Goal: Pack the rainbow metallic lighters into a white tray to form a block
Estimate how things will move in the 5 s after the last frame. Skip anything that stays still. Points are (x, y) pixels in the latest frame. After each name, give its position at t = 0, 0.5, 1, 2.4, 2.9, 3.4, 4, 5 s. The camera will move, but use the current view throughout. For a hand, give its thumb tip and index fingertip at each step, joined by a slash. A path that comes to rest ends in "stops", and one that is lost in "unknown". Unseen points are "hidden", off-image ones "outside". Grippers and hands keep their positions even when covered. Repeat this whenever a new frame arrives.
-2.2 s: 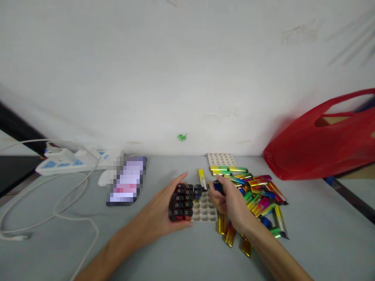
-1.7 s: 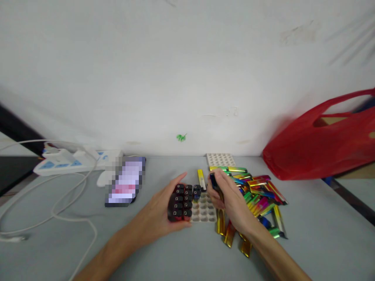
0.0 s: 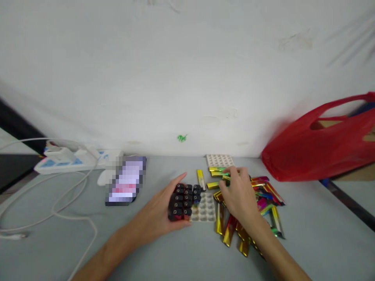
blue-gold metallic lighter: hidden (228, 178) (217, 171) (219, 186) (217, 186) (217, 186) (214, 186) (199, 206)
right hand: (223, 179)/(223, 174) (227, 174)/(226, 173) (219, 170)/(215, 165) (215, 174)/(221, 197) (214, 171)/(217, 196) (213, 174)/(219, 197) (214, 171)/(207, 186) (196, 210)/(195, 206)

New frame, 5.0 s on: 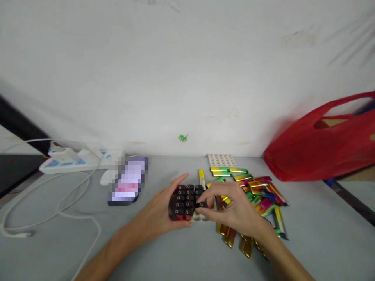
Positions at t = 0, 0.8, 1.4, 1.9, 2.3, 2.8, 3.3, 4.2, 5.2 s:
blue-gold metallic lighter: hidden (238, 189) (240, 186) (240, 183) (231, 175) (220, 179) (216, 181) (220, 186) (216, 187)
right hand: (197, 210)/(197, 206) (238, 189)/(234, 188) (238, 198)/(239, 193) (247, 188)/(249, 186) (237, 167)/(230, 172) (219, 169)/(210, 178) (216, 171)/(210, 187) (219, 171)/(222, 198) (212, 176)/(214, 197)

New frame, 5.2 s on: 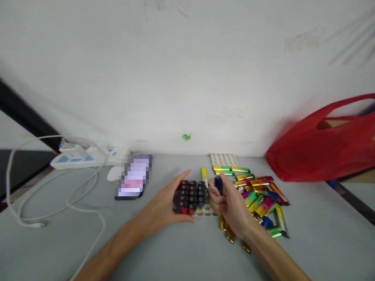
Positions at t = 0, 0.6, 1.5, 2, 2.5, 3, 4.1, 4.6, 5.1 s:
blue-gold metallic lighter: (219, 185) (206, 205) (201, 208) stops
right hand: (215, 173)/(216, 194) (203, 213)/(200, 204) (206, 196)/(199, 187) (224, 175)/(220, 173) (219, 184)/(215, 178) (216, 183)/(217, 183) (223, 167)/(227, 192) (218, 175)/(225, 196) (221, 168)/(219, 192)

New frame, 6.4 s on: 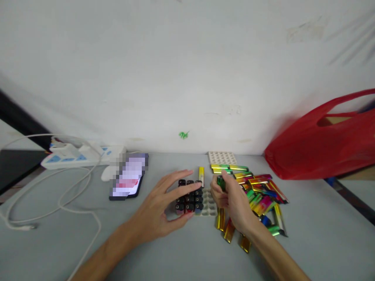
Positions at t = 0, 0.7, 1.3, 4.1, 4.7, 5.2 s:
green-gold metallic lighter: (221, 183) (204, 182) (205, 186) stops
green-gold metallic lighter: (221, 172) (221, 171) (220, 171) (220, 176) (214, 177) (215, 172)
left hand: (188, 208)/(201, 186) (184, 212)/(201, 189) (186, 209)/(201, 190) (208, 280)/(206, 172) (198, 205)/(200, 179) (199, 208)/(202, 184)
right hand: (219, 170)/(220, 193) (205, 181)/(200, 176) (222, 174)/(216, 170) (224, 177)/(222, 176) (217, 179)/(219, 177) (217, 170)/(217, 169)

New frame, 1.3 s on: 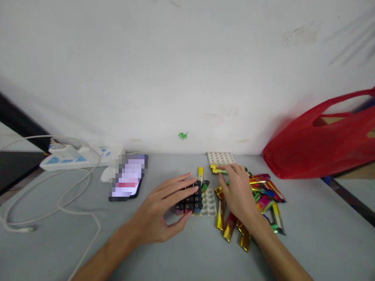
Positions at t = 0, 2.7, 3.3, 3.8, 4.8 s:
green-gold metallic lighter: (219, 171) (219, 176) (214, 177) (214, 173) (221, 168)
left hand: (186, 209)/(201, 190) (208, 273)/(205, 172) (197, 205)/(199, 179) (199, 208)/(202, 184) (200, 209)/(203, 185)
right hand: (221, 174)/(216, 170) (223, 177)/(222, 176) (217, 179)/(218, 177) (216, 170)/(216, 169) (223, 165)/(223, 168)

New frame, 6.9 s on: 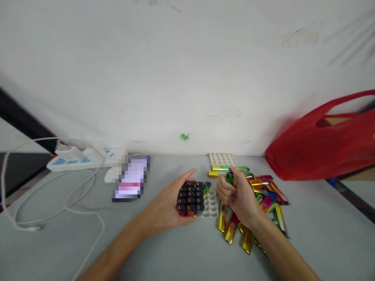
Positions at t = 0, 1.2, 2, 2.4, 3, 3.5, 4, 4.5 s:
white tray with lighters: (196, 201) (196, 198) (197, 199) (196, 199) (197, 199) (196, 199) (196, 198) (196, 191)
blue-gold metallic lighter: (199, 194) (199, 194) (199, 194) (199, 194) (199, 194) (199, 194) (199, 194) (199, 184)
blue-gold metallic lighter: (199, 201) (199, 201) (199, 201) (199, 201) (199, 201) (199, 201) (199, 201) (199, 188)
blue-gold metallic lighter: (200, 208) (200, 208) (200, 208) (200, 208) (200, 208) (200, 208) (200, 208) (199, 197)
green-gold metallic lighter: (206, 187) (206, 187) (206, 187) (206, 187) (206, 187) (206, 187) (206, 187) (205, 176)
green-gold metallic lighter: (230, 179) (225, 178) (208, 189) (209, 190) (207, 190) (207, 190) (207, 190) (206, 181)
green-gold metallic lighter: (221, 168) (221, 168) (221, 168) (221, 168) (221, 168) (224, 171) (225, 173) (228, 172)
left hand: (193, 218)/(198, 171) (193, 214)/(198, 173) (192, 214)/(198, 173) (192, 214)/(198, 173) (193, 214)/(198, 173) (198, 222)/(196, 172) (194, 217)/(187, 161) (194, 207)/(181, 157)
right hand: (226, 166)/(233, 190) (225, 166)/(223, 182) (206, 189)/(207, 186) (207, 192)/(210, 189) (228, 170)/(225, 168) (232, 174)/(228, 169) (231, 174)/(229, 173) (226, 164)/(229, 173)

